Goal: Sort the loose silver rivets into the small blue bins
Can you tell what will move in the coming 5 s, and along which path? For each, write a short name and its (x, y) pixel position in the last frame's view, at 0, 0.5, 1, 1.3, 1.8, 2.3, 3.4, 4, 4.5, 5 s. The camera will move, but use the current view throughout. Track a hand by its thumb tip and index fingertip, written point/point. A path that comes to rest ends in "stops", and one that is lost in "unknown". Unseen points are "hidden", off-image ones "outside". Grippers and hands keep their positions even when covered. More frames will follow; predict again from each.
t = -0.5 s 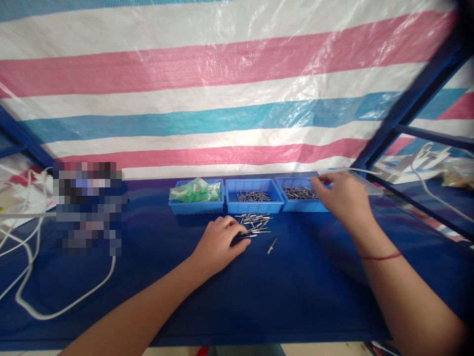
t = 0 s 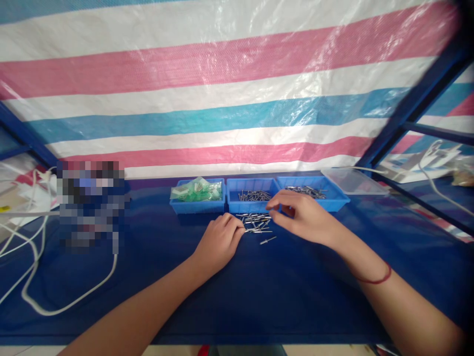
silver rivet: (248, 230) (248, 227) (244, 222) (246, 218) (321, 172) hidden hidden hidden hidden hidden
silver rivet: (268, 240) (268, 240) (268, 240) (268, 240) (273, 239) (258, 240) (245, 218) (260, 199) hidden hidden
left hand: (243, 229)/(243, 233) (243, 227)/(242, 220) (241, 225)/(241, 213) (239, 223)/(241, 213) (263, 257)/(273, 246) (249, 241)/(253, 243) (243, 226)/(243, 228) (242, 227)/(243, 220) (244, 232)/(249, 230) (247, 235)/(252, 222)
right hand: (271, 213)/(266, 213) (247, 234)/(249, 241) (246, 230)/(248, 233) (250, 225)/(251, 226) (320, 173)/(321, 178) (292, 190)/(289, 193) (250, 219)/(249, 222) (270, 204)/(267, 207) (279, 217)/(273, 216) (259, 234)/(253, 225)

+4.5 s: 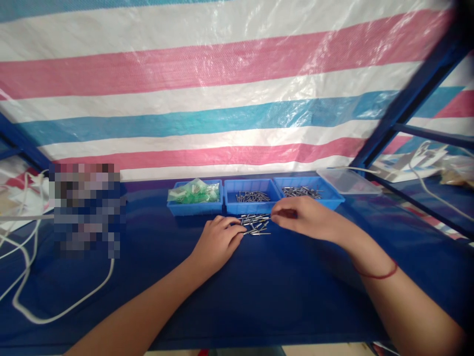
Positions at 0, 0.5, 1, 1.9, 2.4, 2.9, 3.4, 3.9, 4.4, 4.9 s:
silver rivet: hidden hidden (242, 229) (242, 220) (301, 175) hidden hidden hidden hidden hidden
left hand: (242, 234)/(247, 232) (245, 236)/(249, 223) (239, 228)/(244, 230) (237, 224)/(240, 222) (242, 240)/(239, 226) (235, 231)/(237, 231) (235, 223)/(236, 221) (238, 225)/(241, 223) (238, 225)/(239, 222) (235, 239)/(239, 233)
right hand: (276, 218)/(271, 217) (257, 235)/(250, 226) (251, 234)/(245, 232) (248, 226)/(245, 231) (304, 179)/(304, 182) (273, 201)/(270, 199) (251, 226)/(249, 223) (247, 222)/(247, 223) (252, 222)/(248, 227) (313, 184)/(318, 189)

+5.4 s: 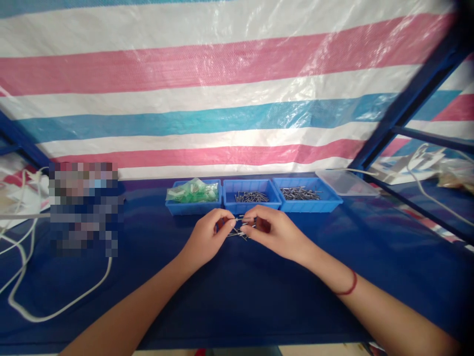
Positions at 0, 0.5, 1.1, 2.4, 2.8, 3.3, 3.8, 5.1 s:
silver rivet: (239, 220) (241, 217) (246, 206) hidden hidden hidden hidden hidden
silver rivet: hidden hidden hidden hidden hidden hidden (238, 219) (248, 215)
left hand: (233, 222)/(234, 223) (236, 224)/(236, 225) (237, 229)/(236, 219) (238, 228)/(237, 228) (234, 222)/(232, 225) (235, 238)/(233, 235) (231, 221)/(233, 225) (237, 228)/(240, 213)
right hand: (245, 229)/(247, 230) (246, 220)/(246, 224) (257, 211)/(254, 215) (245, 224)/(246, 225) (247, 226)/(246, 230) (315, 185)/(318, 187) (245, 223)/(248, 224) (256, 211)/(259, 217)

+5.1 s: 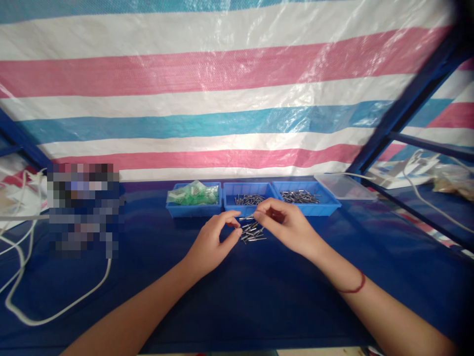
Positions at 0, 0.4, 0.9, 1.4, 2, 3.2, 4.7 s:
silver rivet: hidden hidden (239, 231) (241, 220) (244, 221) hidden hidden
left hand: (238, 230)/(241, 215) (237, 235)/(244, 229) (234, 230)/(234, 233) (234, 226)/(237, 228) (238, 228)/(237, 231) (233, 225)/(234, 229) (240, 231)/(242, 220)
right hand: (256, 213)/(260, 219) (312, 185)/(317, 190) (255, 227)/(257, 234) (244, 222)/(247, 227) (252, 223)/(251, 225) (248, 229)/(249, 228) (252, 221)/(256, 227)

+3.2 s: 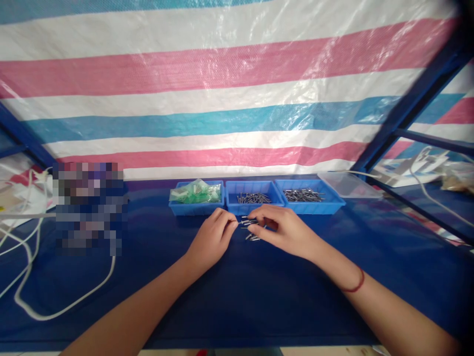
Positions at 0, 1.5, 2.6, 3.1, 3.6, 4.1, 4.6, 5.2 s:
silver rivet: hidden hidden hidden (244, 222) (246, 222) (246, 224) (310, 182) hidden
left hand: (236, 223)/(237, 228) (243, 229)/(245, 219) (243, 235)/(250, 234) (239, 224)/(243, 226) (247, 233)/(248, 230) (246, 231)/(246, 234) (252, 246)/(258, 237) (242, 231)/(242, 235)
right hand: (251, 227)/(252, 227) (255, 220)/(259, 226) (259, 235)/(252, 229) (249, 227)/(248, 229) (249, 223)/(249, 227) (250, 223)/(249, 225) (310, 185)/(312, 186) (260, 233)/(260, 231)

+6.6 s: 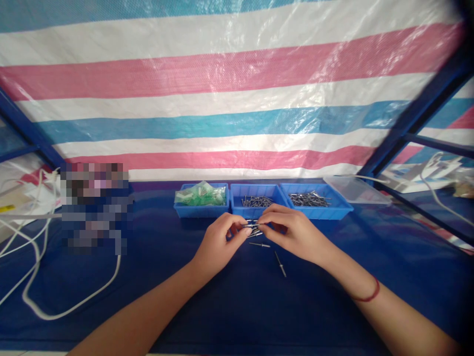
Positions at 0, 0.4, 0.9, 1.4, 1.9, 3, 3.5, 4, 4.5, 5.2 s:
silver rivet: (261, 245) (261, 245) (261, 245) (261, 245) (261, 245) (261, 242) (256, 233) (256, 226) (310, 184) hidden
left hand: (248, 230)/(246, 227) (243, 238)/(245, 232) (240, 224)/(241, 230) (241, 221)/(244, 223) (248, 230)/(248, 235) (254, 241)/(253, 244) (249, 230)/(248, 220) (247, 229)/(248, 231) (250, 236)/(255, 230) (247, 233)/(247, 236)
right hand: (263, 227)/(258, 230) (327, 191)/(332, 196) (261, 230)/(256, 227) (251, 231)/(251, 235) (255, 225)/(258, 228) (280, 212)/(278, 214) (257, 238)/(256, 244) (257, 229)/(259, 231) (307, 187)/(305, 193) (258, 235)/(253, 233)

